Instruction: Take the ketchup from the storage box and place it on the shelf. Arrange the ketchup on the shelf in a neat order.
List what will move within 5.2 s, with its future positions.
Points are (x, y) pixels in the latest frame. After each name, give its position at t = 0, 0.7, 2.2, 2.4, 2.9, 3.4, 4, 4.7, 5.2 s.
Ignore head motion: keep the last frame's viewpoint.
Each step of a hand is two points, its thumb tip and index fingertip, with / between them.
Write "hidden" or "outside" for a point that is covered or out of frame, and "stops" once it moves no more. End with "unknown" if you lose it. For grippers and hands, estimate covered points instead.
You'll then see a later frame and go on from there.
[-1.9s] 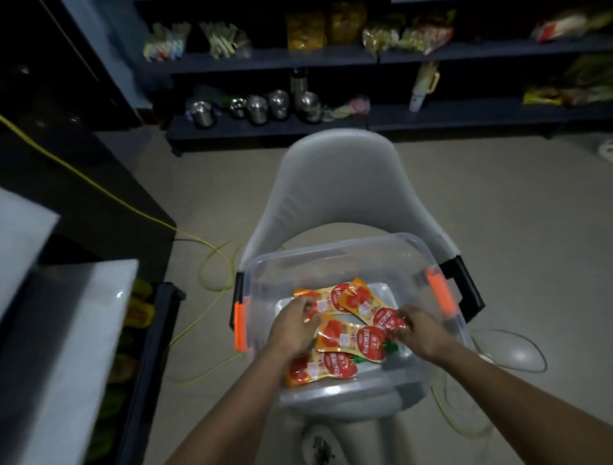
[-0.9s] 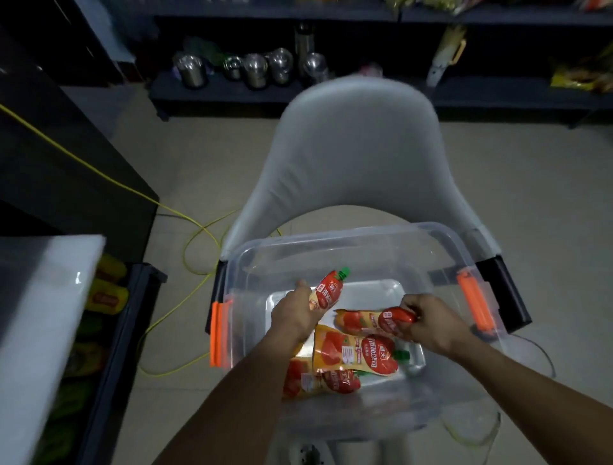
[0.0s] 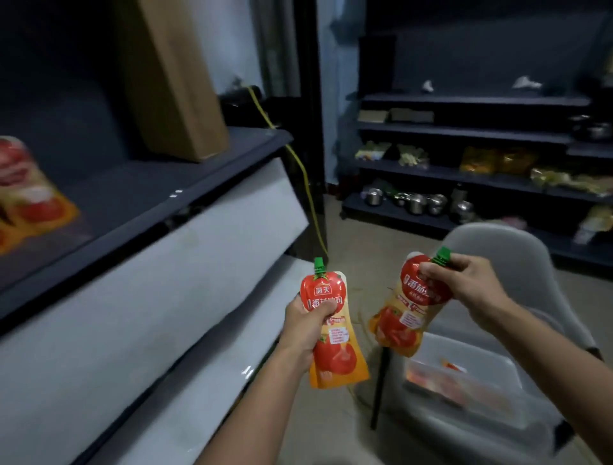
red ketchup pouch with green cap: (331, 328) outside outside outside outside stops
red ketchup pouch with green cap: (410, 305) (35, 262) outside stops
left hand: (339, 307)/(330, 297) outside outside outside outside (264, 300)/(252, 271) (439, 333)/(437, 321) (442, 385)/(433, 366) (445, 393)/(430, 379)
right hand: (419, 269)/(424, 266) outside outside outside outside (316, 295)/(311, 278) (501, 369)/(498, 365) (489, 397)/(501, 385) (487, 400)/(494, 400)

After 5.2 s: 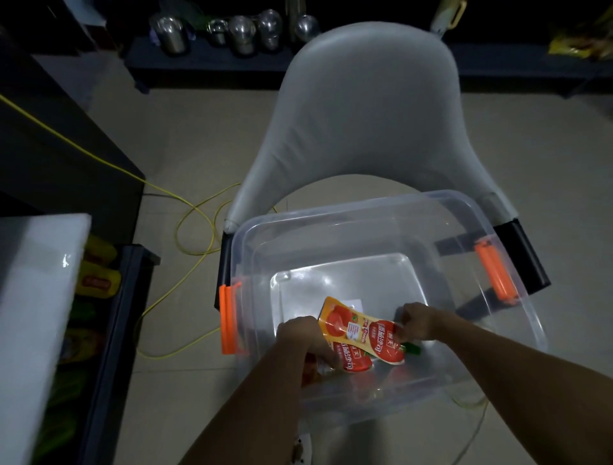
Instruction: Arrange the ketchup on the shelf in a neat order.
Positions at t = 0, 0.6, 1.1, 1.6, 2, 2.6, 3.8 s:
red ketchup pouch with green cap: (335, 361) (333, 346) outside hidden hidden hidden hidden
red ketchup pouch with green cap: (362, 332) (411, 270) (551, 420) hidden hidden hidden hidden
left hand: (343, 365)/(318, 336) (353, 356)/(318, 331) outside unknown
right hand: (393, 336)/(397, 321) (430, 268)/(445, 266) outside unknown

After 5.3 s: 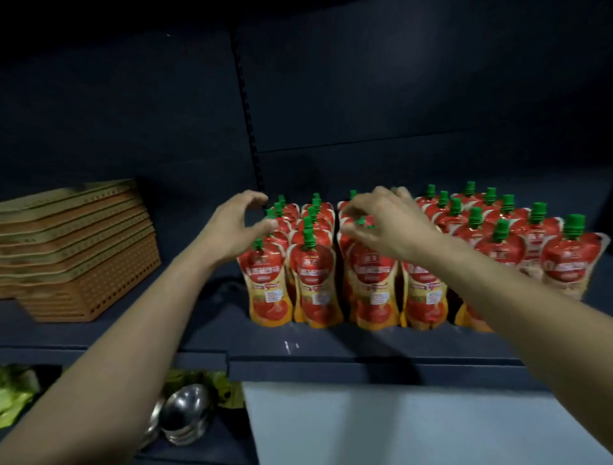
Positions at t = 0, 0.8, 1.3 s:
red ketchup pouch with green cap: (266, 284) (266, 284) (253, 286)
red ketchup pouch with green cap: (314, 284) (312, 285) (300, 286)
left hand: (276, 223)/(267, 199) (260, 257)/(266, 249) (229, 271)/(219, 251)
right hand: (339, 220)/(344, 209) (320, 248)/(320, 245) (312, 249)/(318, 216)

